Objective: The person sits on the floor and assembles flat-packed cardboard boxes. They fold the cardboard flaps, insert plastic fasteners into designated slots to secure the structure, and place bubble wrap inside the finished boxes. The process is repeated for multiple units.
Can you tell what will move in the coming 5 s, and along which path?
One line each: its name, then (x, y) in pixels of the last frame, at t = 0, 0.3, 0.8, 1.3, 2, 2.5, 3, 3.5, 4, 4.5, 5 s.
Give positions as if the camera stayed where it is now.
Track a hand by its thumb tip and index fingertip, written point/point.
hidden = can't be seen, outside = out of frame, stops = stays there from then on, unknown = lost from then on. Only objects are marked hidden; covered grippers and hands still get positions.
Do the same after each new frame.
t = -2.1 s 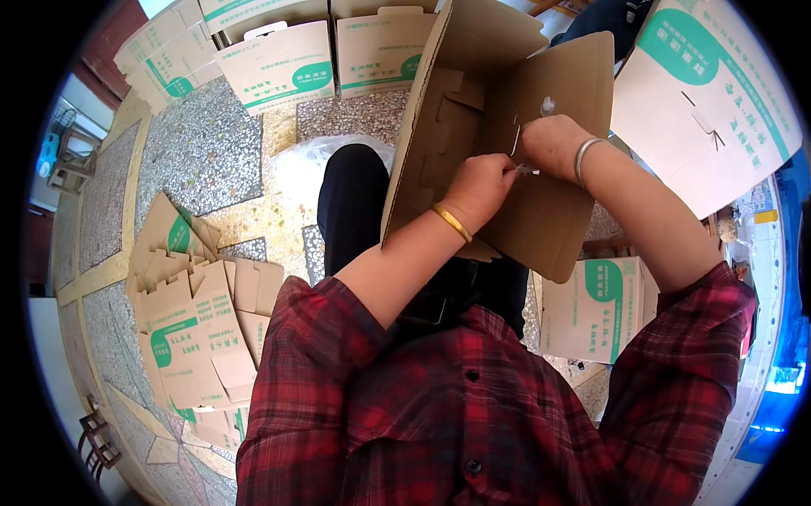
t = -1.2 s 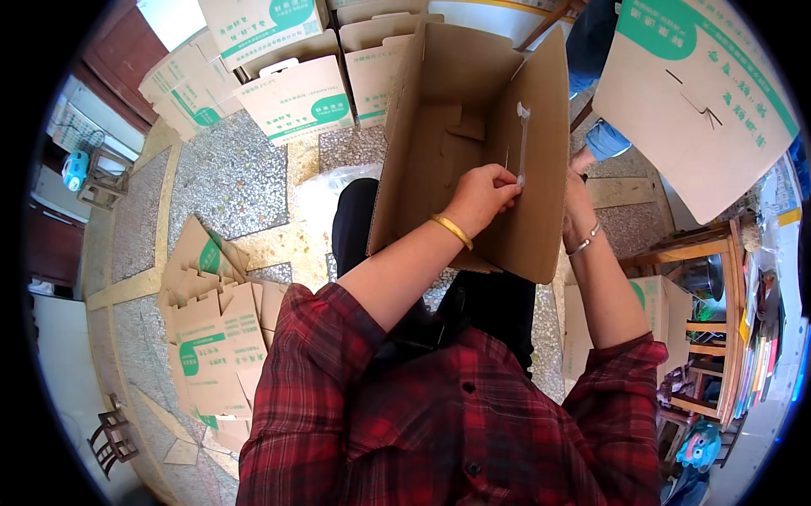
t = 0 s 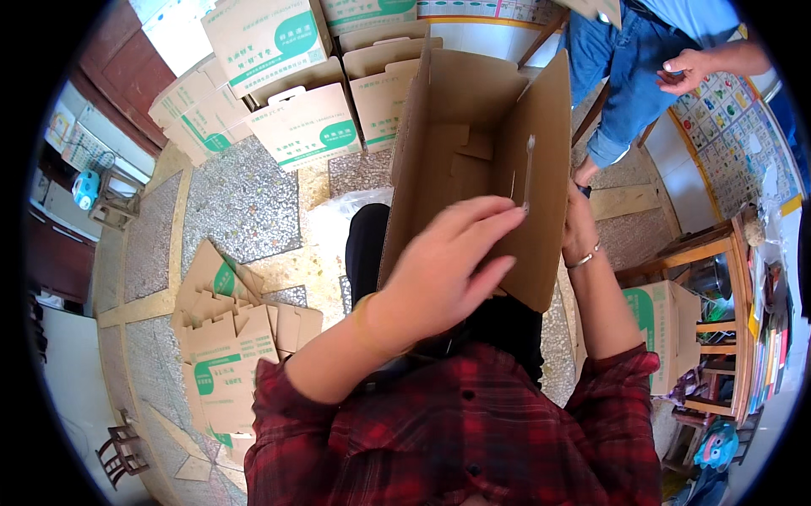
cardboard box with green print: (479, 171) (468, 170) (452, 158) (414, 116) (387, 111) (352, 112) (343, 113) (338, 112) (347, 123) (351, 130) (360, 112)
white plastic box handle: (528, 173) (523, 172) (529, 149) (484, 64) (303, 51) (246, 93) (234, 103) (227, 111) (245, 108) (250, 111) (256, 84)
left hand: (505, 264)/(516, 212) (385, 296)/(349, 229) (381, 220)/(381, 216) (321, 174)/(322, 164) (288, 193)/(301, 184) (276, 221)/(287, 207) (275, 227)/(286, 213) (275, 230)/(287, 216) (282, 224)/(298, 207) (287, 227)/(301, 211) (282, 218)/(297, 200)
right hand: (559, 172)/(540, 171) (546, 162)/(530, 161) (537, 147)/(527, 144) (582, 162)/(568, 160) (518, 164)/(503, 152) (452, 178)/(462, 131) (432, 186)/(442, 129) (429, 201)/(444, 131) (443, 146)/(454, 97) (517, 154)/(521, 117) (496, 192)/(496, 166)

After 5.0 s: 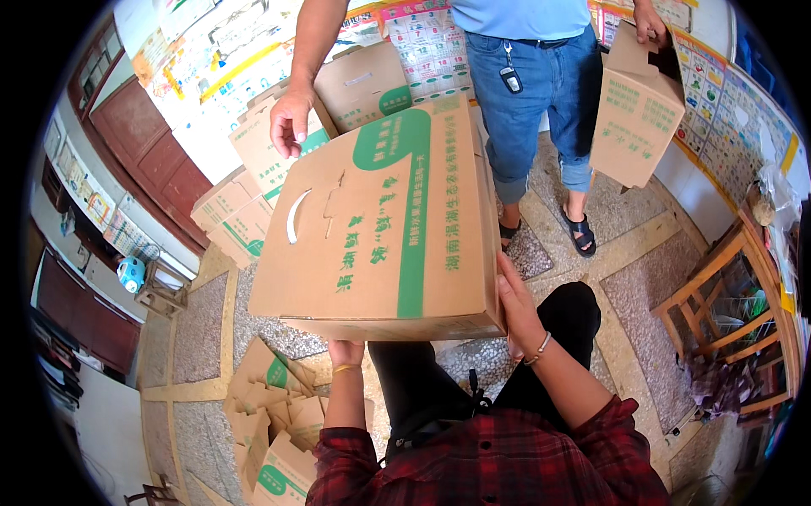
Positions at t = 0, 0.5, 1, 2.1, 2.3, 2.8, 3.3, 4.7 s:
cardboard box with green print: (383, 225) (386, 219) (382, 98) stops
white plastic box handle: (293, 215) (291, 205) hidden (360, 91) (360, 91) hidden hidden hidden
translucent plastic bag: hidden hidden (415, 309) (415, 309) (415, 309) (415, 309) (415, 309) (394, 315)
left hand: (329, 320)/(341, 305) (328, 316)/(339, 301) (285, 170)/(306, 158) (357, 274)/(372, 270) (361, 276)/(375, 272) (361, 290)/(374, 288) (350, 316)/(359, 314) unknown
right hand: (498, 279)/(497, 256) (508, 276)/(500, 253) (536, 266)/(523, 266) (519, 302)/(511, 301) (519, 302)/(512, 302) (514, 307)/(508, 312) (478, 309)/(473, 313) (412, 352)/(417, 342)

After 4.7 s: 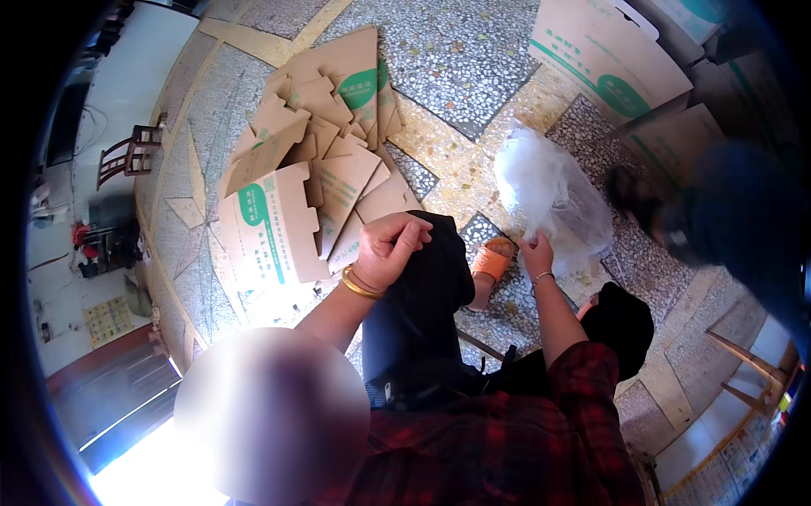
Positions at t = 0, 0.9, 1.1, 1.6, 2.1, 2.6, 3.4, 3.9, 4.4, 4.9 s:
translucent plastic bag: (554, 196) (546, 296) (543, 321) (567, 318) (564, 344) (536, 371) (572, 358) (561, 333) (540, 337) (532, 331)
right hand: (519, 239)/(533, 233) (543, 260)/(537, 268) (550, 267)/(542, 273) (577, 289)/(567, 280) (550, 292)/(550, 282) (542, 305)/(556, 288) (576, 287)/(587, 272) (574, 277)/(582, 262) (559, 260)/(566, 245) (558, 271)/(560, 273)

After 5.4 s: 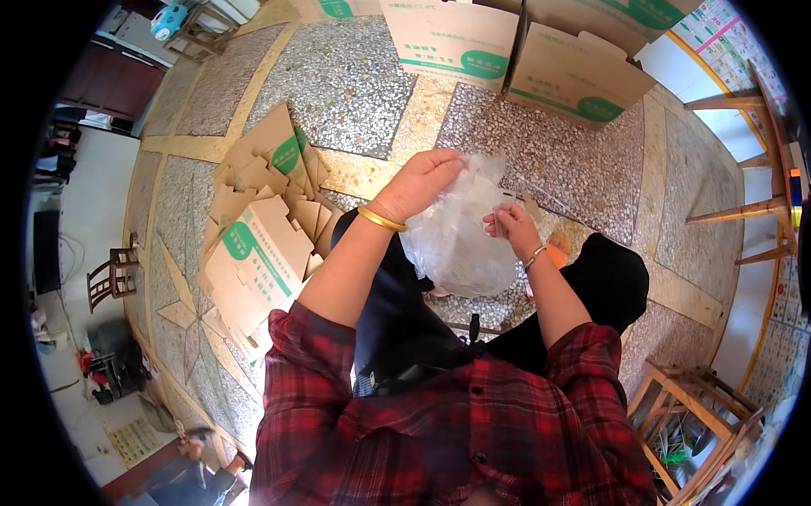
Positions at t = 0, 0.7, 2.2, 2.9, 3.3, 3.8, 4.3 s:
translucent plastic bag: (461, 230) (459, 252) (461, 252) (460, 243) (457, 249) (469, 266) (468, 269)
left hand: (460, 165)/(470, 167) (467, 188)/(478, 190) (472, 193)/(482, 199) (459, 178)/(474, 179) (463, 186)/(480, 189) (486, 240)/(498, 240) (496, 233)/(503, 236)
right hand: (499, 211)/(494, 210) (471, 230)/(467, 227) (484, 222)/(482, 217) (493, 209)/(486, 210) (455, 249)/(458, 244) (484, 215)/(485, 214) (477, 227)/(483, 228)

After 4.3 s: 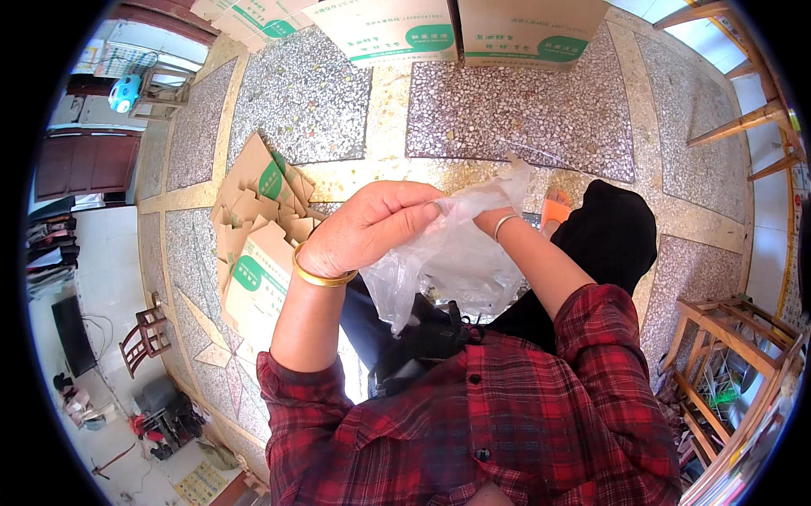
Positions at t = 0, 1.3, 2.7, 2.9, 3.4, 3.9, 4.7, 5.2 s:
translucent plastic bag: (450, 250) (419, 247) (426, 247) (419, 242) (435, 251) (421, 258) (412, 262) (438, 267)
left hand: (433, 214)/(448, 214) (365, 218)/(389, 213) (362, 219)/(381, 216) (366, 211)/(386, 206) (388, 220)/(404, 217) (352, 228)/(371, 219) (347, 238)/(366, 223) (380, 259)/(398, 251)
right hand: (461, 202)/(469, 201) (463, 192)/(455, 187) (455, 227)/(448, 221) (464, 246)/(467, 238) (477, 235)/(477, 236) (477, 225)/(482, 232) (458, 250)/(460, 244) (506, 230)/(504, 231)

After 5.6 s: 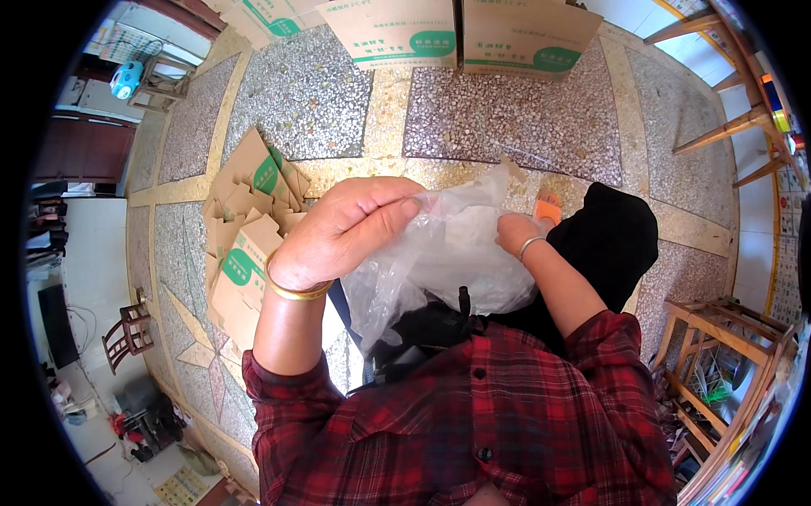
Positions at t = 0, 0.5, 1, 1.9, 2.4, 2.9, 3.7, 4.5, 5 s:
translucent plastic bag: (444, 253) (437, 245) (429, 237) (433, 248) (489, 239) (486, 232) (418, 176) (402, 182) (428, 169)
translucent plastic handle strip: hidden hidden hidden hidden hidden hidden (507, 187) (510, 197) (517, 203)
left hand: (411, 210)/(425, 208) (402, 202)/(418, 197) (386, 195)/(403, 187) (406, 205)/(422, 201) (435, 176)/(443, 180) (436, 158)/(443, 160) (388, 121)/(395, 120) (325, 161)/(332, 157) (325, 292)/(330, 291)
right hand: (504, 233)/(505, 234) (497, 218)/(498, 220) (506, 196)/(503, 185) (487, 221)/(491, 217) (499, 215)/(505, 208) (499, 216)/(506, 206) (504, 170)/(499, 172) (510, 168)/(501, 163) (510, 175)/(501, 175)

